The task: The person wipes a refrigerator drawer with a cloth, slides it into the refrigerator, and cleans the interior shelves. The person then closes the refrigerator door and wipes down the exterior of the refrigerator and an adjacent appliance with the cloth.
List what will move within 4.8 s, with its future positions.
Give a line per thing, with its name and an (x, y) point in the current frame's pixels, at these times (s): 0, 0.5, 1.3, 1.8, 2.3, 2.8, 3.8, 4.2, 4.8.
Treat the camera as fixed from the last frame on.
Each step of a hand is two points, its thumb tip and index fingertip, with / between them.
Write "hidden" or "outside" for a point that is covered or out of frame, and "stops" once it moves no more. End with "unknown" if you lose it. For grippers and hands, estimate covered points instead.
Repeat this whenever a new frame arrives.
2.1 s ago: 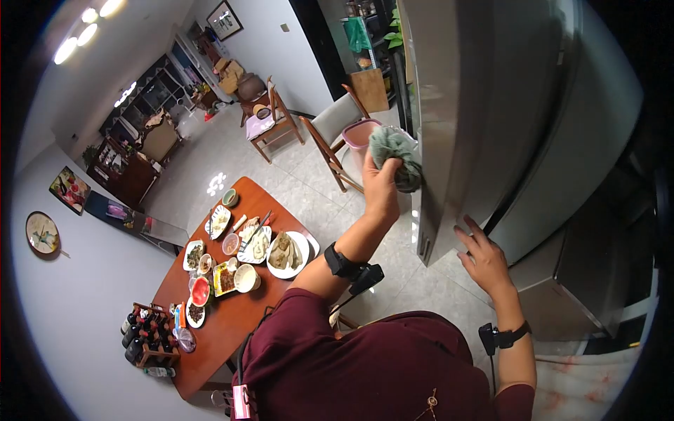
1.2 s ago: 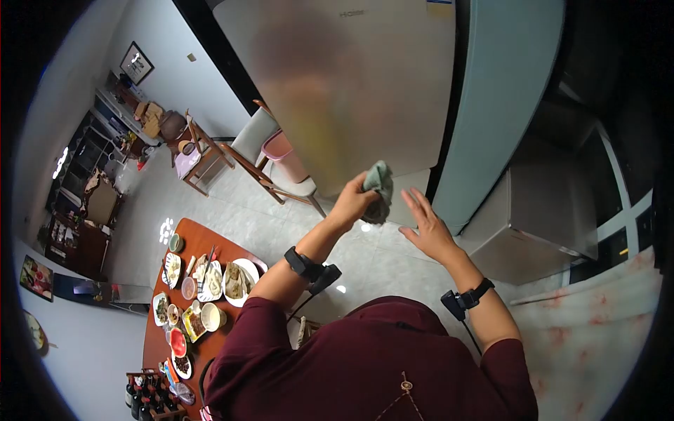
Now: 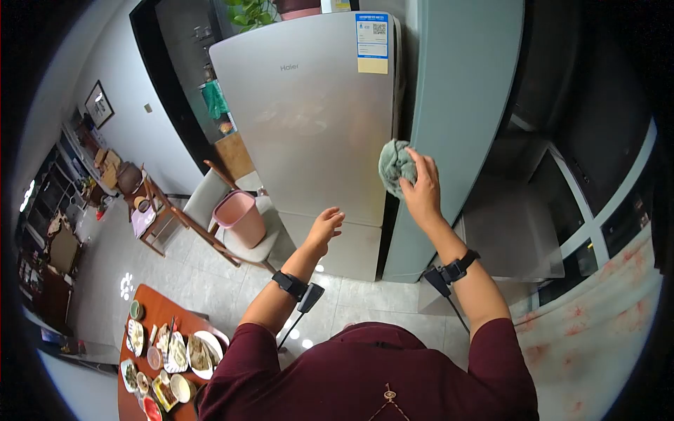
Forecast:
green cleaning cloth: (397, 167) (376, 111) (288, 91) (346, 93) (323, 133) (374, 31) (293, 87) (380, 113) (433, 171)
left hand: (343, 214)/(338, 209) (342, 180)/(330, 175) (328, 180)/(325, 180) (317, 204)/(317, 206) (322, 209)/(324, 210) (324, 203)/(326, 205) (315, 216)/(318, 219) (341, 219)/(343, 223) (362, 218)/(363, 221)
right hand: (405, 178)/(409, 151) (375, 132)/(374, 106) (300, 105)/(287, 93) (353, 100)/(340, 87) (334, 142)/(322, 133) (372, 46)/(372, 18) (299, 102)/(291, 94) (386, 125)/(376, 114) (434, 180)/(428, 168)

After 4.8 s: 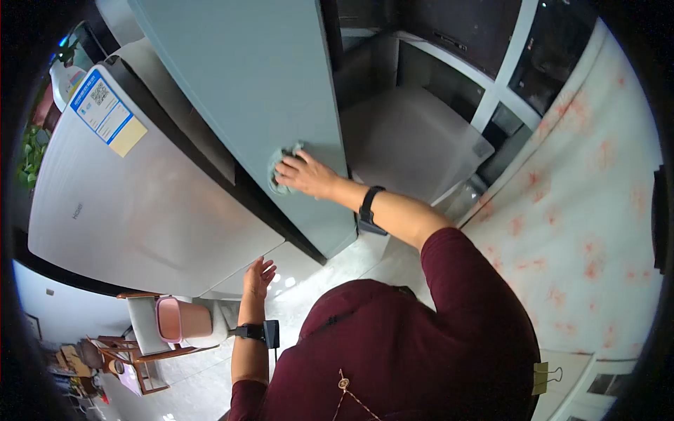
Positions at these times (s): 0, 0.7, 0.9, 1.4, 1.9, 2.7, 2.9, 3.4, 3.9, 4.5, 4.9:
green cleaning cloth: (284, 169) (341, 142) (370, 165) (402, 171) (412, 171) (395, 179) (406, 177) (427, 154) (390, 215) (422, 205) (384, 257)
left hand: (259, 259)/(263, 257) (312, 230)/(313, 231) (318, 222)/(322, 223) (325, 226)/(326, 228) (329, 224)/(329, 226) (383, 203)/(373, 200) (387, 201)/(378, 198) (396, 211)/(385, 211) (391, 244)/(388, 245) (376, 279)/(373, 279) (370, 282)/(366, 280)
right hand: (292, 177)/(277, 172) (348, 149)/(340, 143) (370, 163)/(365, 158) (403, 187)/(394, 170) (416, 177)/(408, 164) (404, 192)/(392, 181) (416, 187)/(405, 178) (429, 166)/(422, 153) (401, 225)/(385, 224) (432, 207)/(421, 215) (389, 255)/(373, 248)

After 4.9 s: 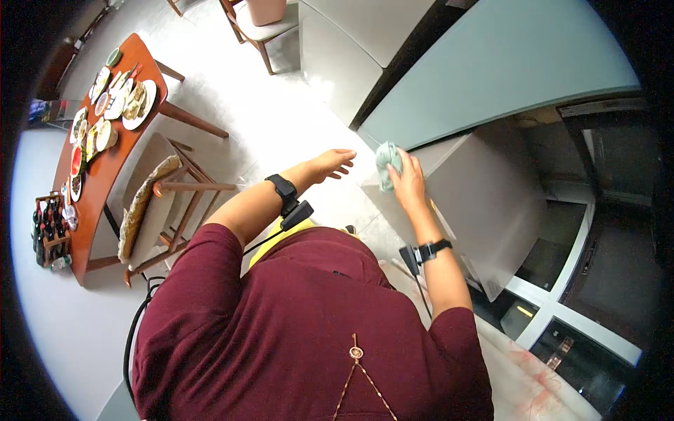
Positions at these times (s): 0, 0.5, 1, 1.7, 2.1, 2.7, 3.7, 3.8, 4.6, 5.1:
green cleaning cloth: (389, 164) (320, 118) (323, 81) (361, 48) (366, 72) (324, 39) (338, 67) (337, 68) (320, 59) (338, 106)
left hand: (355, 153)/(353, 153) (322, 104)/(331, 110) (319, 68)/(324, 70) (364, 59)/(357, 43) (365, 83)/(371, 74) (323, 43)/(319, 32) (344, 74)/(336, 62) (344, 73)/(337, 61) (320, 59)/(312, 49) (335, 101)/(336, 101)
right hand: (390, 170)/(398, 150) (327, 111)/(330, 109) (357, 88)/(354, 92) (356, 93)/(357, 93) (361, 100)/(368, 98) (365, 103)/(369, 105) stops

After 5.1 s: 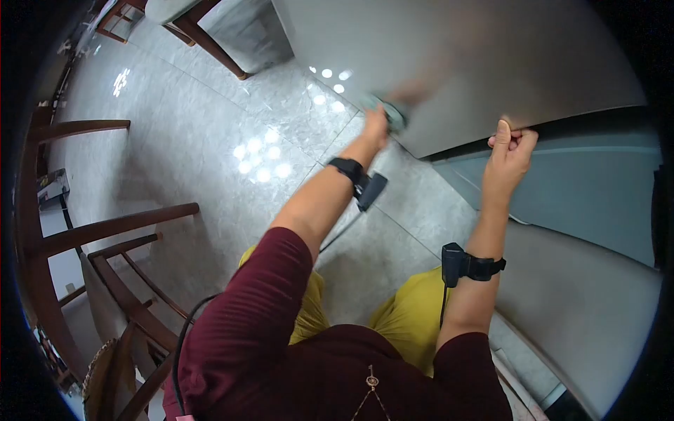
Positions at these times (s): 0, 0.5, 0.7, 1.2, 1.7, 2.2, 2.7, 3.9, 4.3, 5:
green cleaning cloth: (388, 114) (300, 24) (278, 7) (344, 92) (429, 166) (373, 102) (443, 161) (576, 181) (600, 194) (645, 254)
left hand: (381, 104)/(382, 102) (305, 22)/(292, 10) (281, 4)/outside (339, 83)/(343, 82) (419, 151)/(428, 152) (369, 92)/(379, 90) (433, 135)/(456, 150) (382, 145)/(385, 142) stops
right hand: (502, 123)/(506, 131) (503, 123)/(506, 131) (502, 124)/(506, 132) (504, 124)/(507, 127) (501, 121)/(507, 132) (503, 121)/(515, 133) (441, 167)/(460, 154) (576, 204)/(578, 184) (591, 217)/(599, 196) (633, 259)/(648, 274)

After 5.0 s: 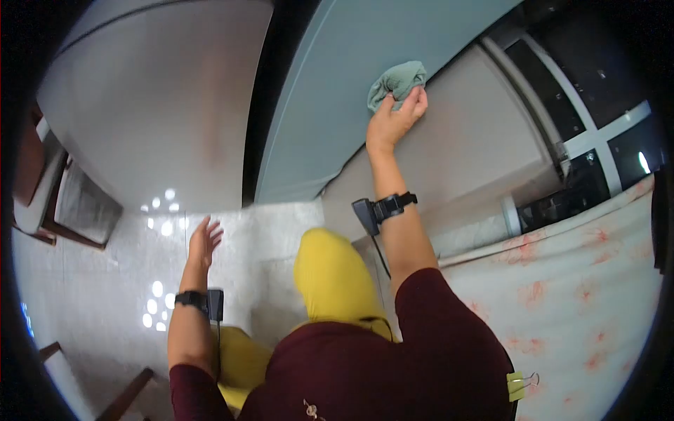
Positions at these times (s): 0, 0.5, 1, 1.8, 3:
green cleaning cloth: (397, 84) (325, 173) (319, 193) (288, 190) (256, 203)
right hand: (391, 99)/(416, 87) (338, 174)/(328, 161) (327, 187)/(327, 188) (301, 180)/(296, 181) (260, 198)/(258, 197)

